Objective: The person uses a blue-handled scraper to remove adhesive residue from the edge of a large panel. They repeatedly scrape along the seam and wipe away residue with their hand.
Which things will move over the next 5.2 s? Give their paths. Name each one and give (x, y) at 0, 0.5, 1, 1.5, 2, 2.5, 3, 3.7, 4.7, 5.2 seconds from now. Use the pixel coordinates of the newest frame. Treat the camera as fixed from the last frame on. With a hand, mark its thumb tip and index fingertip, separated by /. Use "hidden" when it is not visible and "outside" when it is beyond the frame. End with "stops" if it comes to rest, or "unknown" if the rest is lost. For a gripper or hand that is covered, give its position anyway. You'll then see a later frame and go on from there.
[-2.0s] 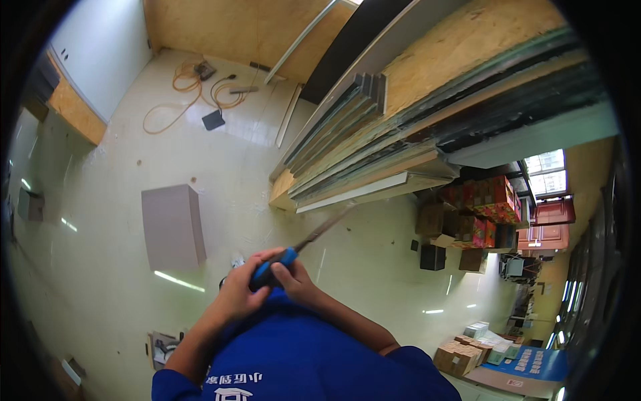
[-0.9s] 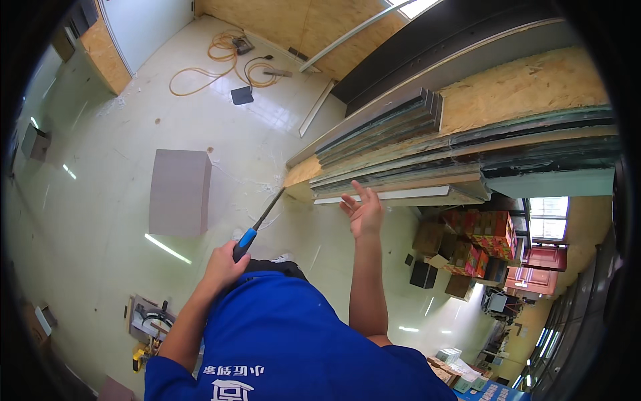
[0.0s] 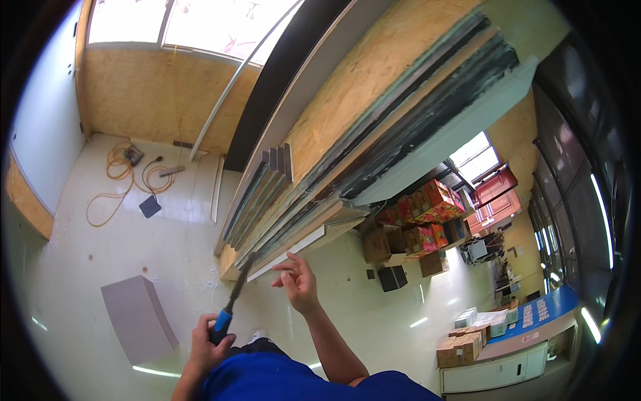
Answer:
blue-handled scraper: (231, 302) (296, 256) (302, 256) (299, 259) (304, 255) (316, 248) (319, 243) (330, 235) (330, 240) (331, 245)
left hand: (232, 336)/(219, 321) (280, 289)/(275, 266) (286, 304)/(284, 268) (290, 294)/(285, 267) (300, 286)/(294, 262) (314, 278)/(306, 254) (318, 273)/(310, 249) (328, 271)/(318, 244) (334, 277)/(320, 250) (344, 282)/(325, 255)
right hand: (284, 274)/(287, 254) (317, 281)/(317, 265) (355, 250)/(355, 240) (357, 245)/(357, 239) (356, 253)/(356, 246) (356, 252)/(356, 246) (361, 251)/(360, 245) (362, 254)/(363, 248) (366, 257)/(365, 253) (364, 259)/(363, 255)

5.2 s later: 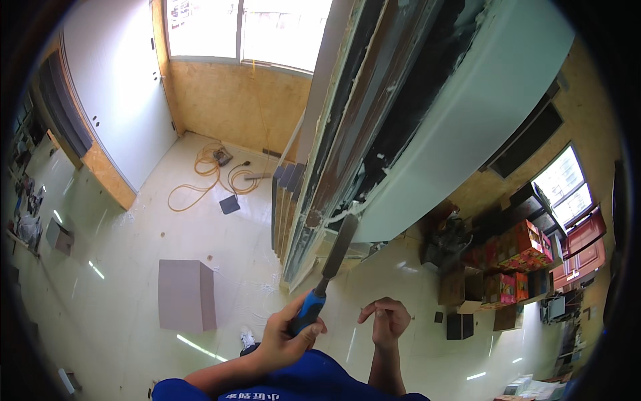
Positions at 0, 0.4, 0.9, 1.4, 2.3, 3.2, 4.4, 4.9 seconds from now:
blue-handled scraper: (324, 282) (326, 277) (325, 269) (320, 277) (316, 284) (315, 273) (323, 277) (324, 270)
left hand: (320, 327)/(316, 290) (318, 321)/(317, 286) (315, 308)/(315, 274) (314, 317)/(310, 281) (311, 324)/(310, 292) (310, 309)/(308, 275) (319, 316)/(316, 283) (316, 311)/(315, 279)
right hand: (379, 308)/(376, 303) (374, 311)/(371, 306) (368, 315)/(364, 311) (371, 312)/(367, 309) (367, 311)/(363, 307) (369, 310)/(363, 305) (364, 312)/(361, 308) (363, 319)/(359, 315)

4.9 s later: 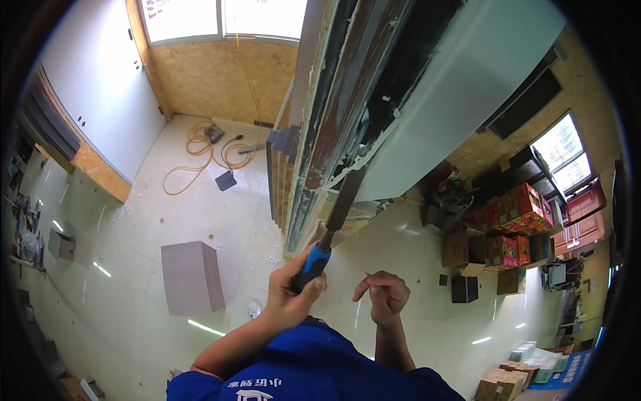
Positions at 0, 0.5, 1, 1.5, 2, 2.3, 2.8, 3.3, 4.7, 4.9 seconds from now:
blue-handled scraper: (329, 236) (326, 224) (327, 219) (313, 223) (316, 218) (323, 215) (335, 213) (346, 196) (343, 192) (358, 176)
white strip of dried adhesive: (411, 95) (411, 95) (411, 95) (411, 95) (411, 95) (411, 95) (411, 95) (411, 95) (411, 95) (426, 48)
left hand: (324, 280)/(320, 246) (321, 269)/(317, 235) (316, 266)/(318, 234) (304, 271)/(302, 237) (304, 261)/(301, 226) (313, 259)/(309, 220) (318, 265)/(317, 225) (329, 254)/(326, 208) (333, 251)/(332, 204) (340, 244)/(338, 195)
right hand: (372, 285)/(368, 281) (373, 290)/(368, 288) (365, 291)/(360, 288) (364, 287)/(360, 284) (357, 281)/(354, 277) (363, 278)/(359, 272) (353, 277)/(348, 273) (347, 286)/(344, 281) stops

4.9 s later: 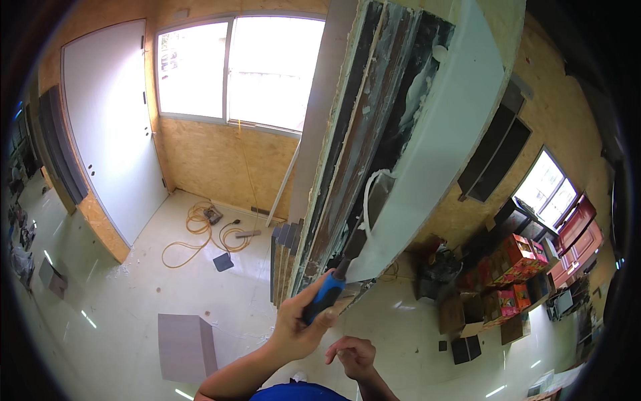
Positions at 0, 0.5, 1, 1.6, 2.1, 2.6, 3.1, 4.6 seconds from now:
blue-handled scraper: (345, 263) (347, 249) (344, 257) (352, 237) (354, 237) (375, 203) (383, 186) (375, 163)
white strip of dried adhesive: (385, 171) (388, 155) (399, 166) (418, 152) stops
left hand: (334, 312)/(330, 277) (334, 305)/(331, 272) (336, 313)/(334, 277) (344, 295)/(345, 264) (318, 305)/(319, 249) (338, 293)/(337, 221) (344, 277)/(343, 209) (348, 230)/(343, 177)

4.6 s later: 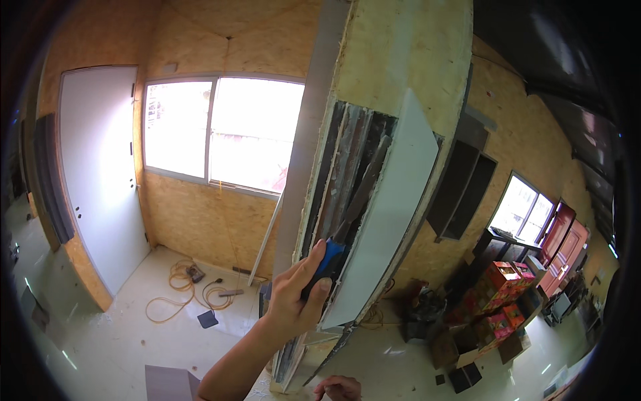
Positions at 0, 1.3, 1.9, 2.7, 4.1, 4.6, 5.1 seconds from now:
blue-handled scraper: (345, 228) (188, 318) (189, 327) (188, 339) (194, 341) stops
white strip of dried adhesive: (370, 206) hidden hidden (374, 241) (367, 240) (501, 181) (416, 199)
left hand: (327, 282)/(320, 241) (181, 344)/(181, 327) (181, 352)/(182, 335) (178, 359)/(179, 342) (183, 361)/(186, 346) stops
right hand: (326, 387)/(324, 384) (347, 209)/(370, 195) (371, 238)/(378, 222) (356, 286)/(363, 272) (361, 305)/(362, 298) (573, 116)/(577, 110) (439, 81)/(437, 91)

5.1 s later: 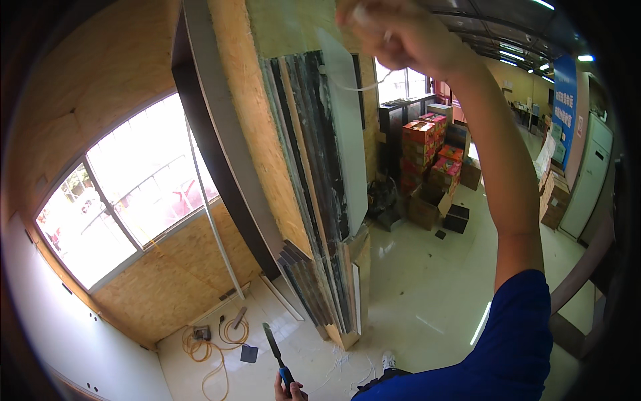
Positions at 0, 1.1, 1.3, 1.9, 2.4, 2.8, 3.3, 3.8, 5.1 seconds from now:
blue-handled scraper: (279, 361) (276, 373) (276, 374) (280, 371) (283, 367) (284, 361) (286, 358) (288, 355) (381, 230)
white strip of dried adhesive: (375, 84) (341, 88) (348, 72) hidden hidden hidden hidden hidden hidden
left hand: (293, 383)/(280, 372) (292, 391)/(280, 383) (291, 392)/(279, 384) (294, 391)/(282, 381) (297, 388)/(286, 379) (297, 383)/(285, 374) (298, 379)/(287, 369) (305, 376)/(294, 369) (394, 292)/(393, 286)
right hand: (369, 20)/(362, 24) (335, 45)/(348, 51) (332, 22)/(346, 30) (339, 111)/(327, 75) (344, 94)/(332, 69) (342, 93)/(330, 69) (336, 81)/(338, 74) (370, 268)/(367, 263) (398, 245)/(384, 233)

